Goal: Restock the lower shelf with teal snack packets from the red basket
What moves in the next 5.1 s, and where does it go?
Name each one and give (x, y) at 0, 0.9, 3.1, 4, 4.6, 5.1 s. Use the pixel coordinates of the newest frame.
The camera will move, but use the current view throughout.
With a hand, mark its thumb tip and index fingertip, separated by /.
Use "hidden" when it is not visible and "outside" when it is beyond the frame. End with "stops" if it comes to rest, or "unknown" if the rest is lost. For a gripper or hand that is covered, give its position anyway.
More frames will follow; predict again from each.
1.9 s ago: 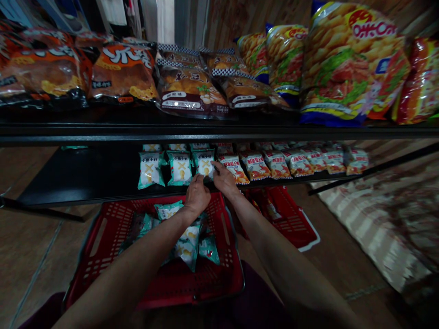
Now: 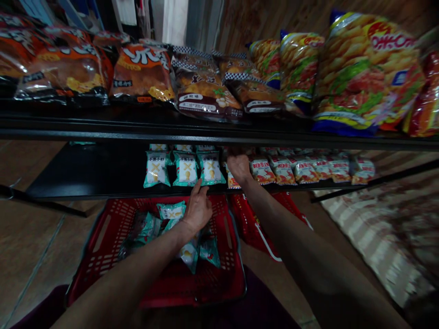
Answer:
left hand: (205, 201)/(209, 188) (175, 291)/(187, 275) (189, 167)/(182, 156) (184, 168)/(180, 155) stops

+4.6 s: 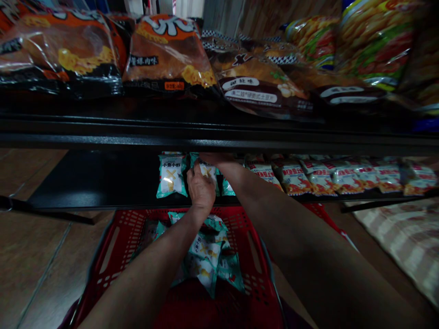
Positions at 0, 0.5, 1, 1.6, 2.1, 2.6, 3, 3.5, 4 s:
left hand: (204, 177)/(198, 161) (204, 177)/(197, 161) (192, 199)/(193, 180) (163, 190)/(154, 174) (169, 189)/(163, 176) (165, 187)/(163, 178) (163, 187)/(160, 179) stops
right hand: (194, 148)/(197, 144) (195, 150)/(197, 145) (211, 155)/(206, 152) (218, 187)/(208, 179) (178, 187)/(175, 177) (177, 192)/(173, 180) (179, 194)/(175, 181) (179, 205)/(174, 190) (177, 200)/(173, 189)

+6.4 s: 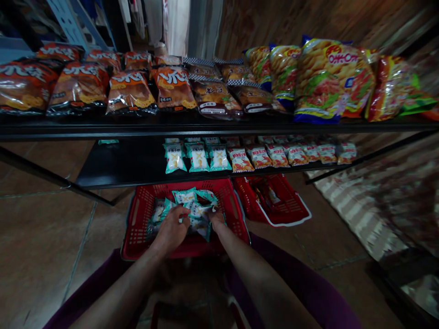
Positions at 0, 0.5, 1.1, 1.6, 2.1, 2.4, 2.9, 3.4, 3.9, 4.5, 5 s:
teal and white snack packet: hidden hidden (186, 199) (179, 215) (188, 217) (185, 218) (182, 217) (190, 212) (191, 206) (189, 204) (186, 203)
left hand: (186, 218)/(191, 213) (176, 220)/(180, 213) (165, 200)/(167, 199) (172, 198)/(171, 199) (182, 197)/(180, 197) (178, 194)/(175, 198) (173, 190)/(172, 193) (173, 189)/(184, 191) (186, 211)/(186, 203) (179, 206)/(178, 201) (177, 206)/(177, 207)

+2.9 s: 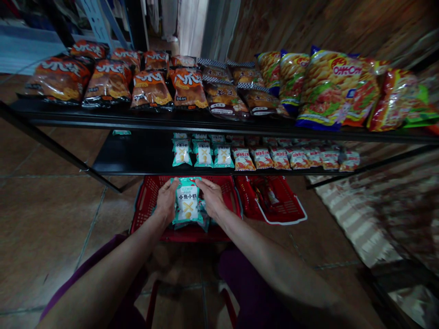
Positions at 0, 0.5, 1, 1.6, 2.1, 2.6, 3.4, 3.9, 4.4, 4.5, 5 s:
teal and white snack packet: (187, 203) (194, 200) (196, 195) (194, 193) (191, 192) (189, 190) (176, 184) (178, 185) stops
left hand: (182, 178)/(180, 182) (182, 178)/(190, 181) (192, 197)/(191, 191) (186, 193)/(184, 190) (185, 192)/(184, 194) (186, 194)/(184, 192) (176, 186)/(177, 185) (176, 185)/(176, 186) (173, 186)/(178, 185) (176, 188)/(180, 185) (181, 197)/(182, 184)
right hand: (196, 180)/(195, 180) (202, 178)/(204, 178) (206, 175)/(209, 177) (207, 175)/(209, 176) (206, 171)/(206, 175) (199, 177)/(200, 177) (190, 187)/(192, 188) (190, 195)/(194, 191) stops

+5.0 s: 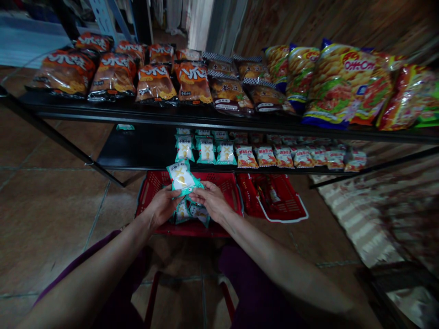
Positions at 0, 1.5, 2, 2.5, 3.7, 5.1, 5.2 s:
teal and white snack packet: (183, 179) (181, 176) (176, 182) (177, 185) (193, 195) (188, 183) (188, 183)
left hand: (183, 191)/(184, 179) (177, 177)/(177, 175) unknown
right hand: (192, 189)/(197, 185) (193, 195)/(185, 188) (182, 208)/(177, 205) (175, 222)/(170, 213) (205, 174)/(206, 176) (196, 186)/(197, 182) (195, 188)/(197, 183)

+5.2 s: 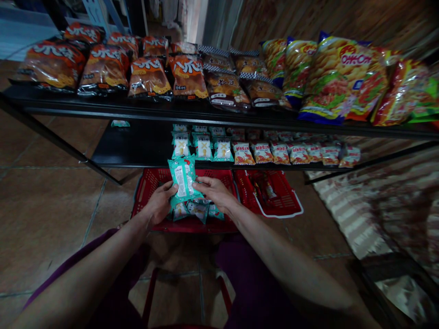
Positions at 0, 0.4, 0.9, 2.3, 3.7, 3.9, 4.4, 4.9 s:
teal and white snack packet: (184, 180) (185, 179) (185, 179) (183, 175) (180, 176) (176, 178) (172, 186) (176, 184)
left hand: (182, 187)/(184, 180) (181, 185)/(184, 179) (181, 185)/(182, 179) (171, 178)/(172, 175) (175, 189)/(172, 178) (172, 191)/(170, 181) (170, 198)/(166, 188) (174, 193)/(170, 186)
right hand: (192, 185)/(193, 180) (194, 182)/(196, 178) (193, 184)/(197, 180) (191, 189)/(194, 170) (186, 189)/(188, 175) (183, 192)/(184, 179) (179, 199)/(180, 185) (183, 198)/(183, 184)

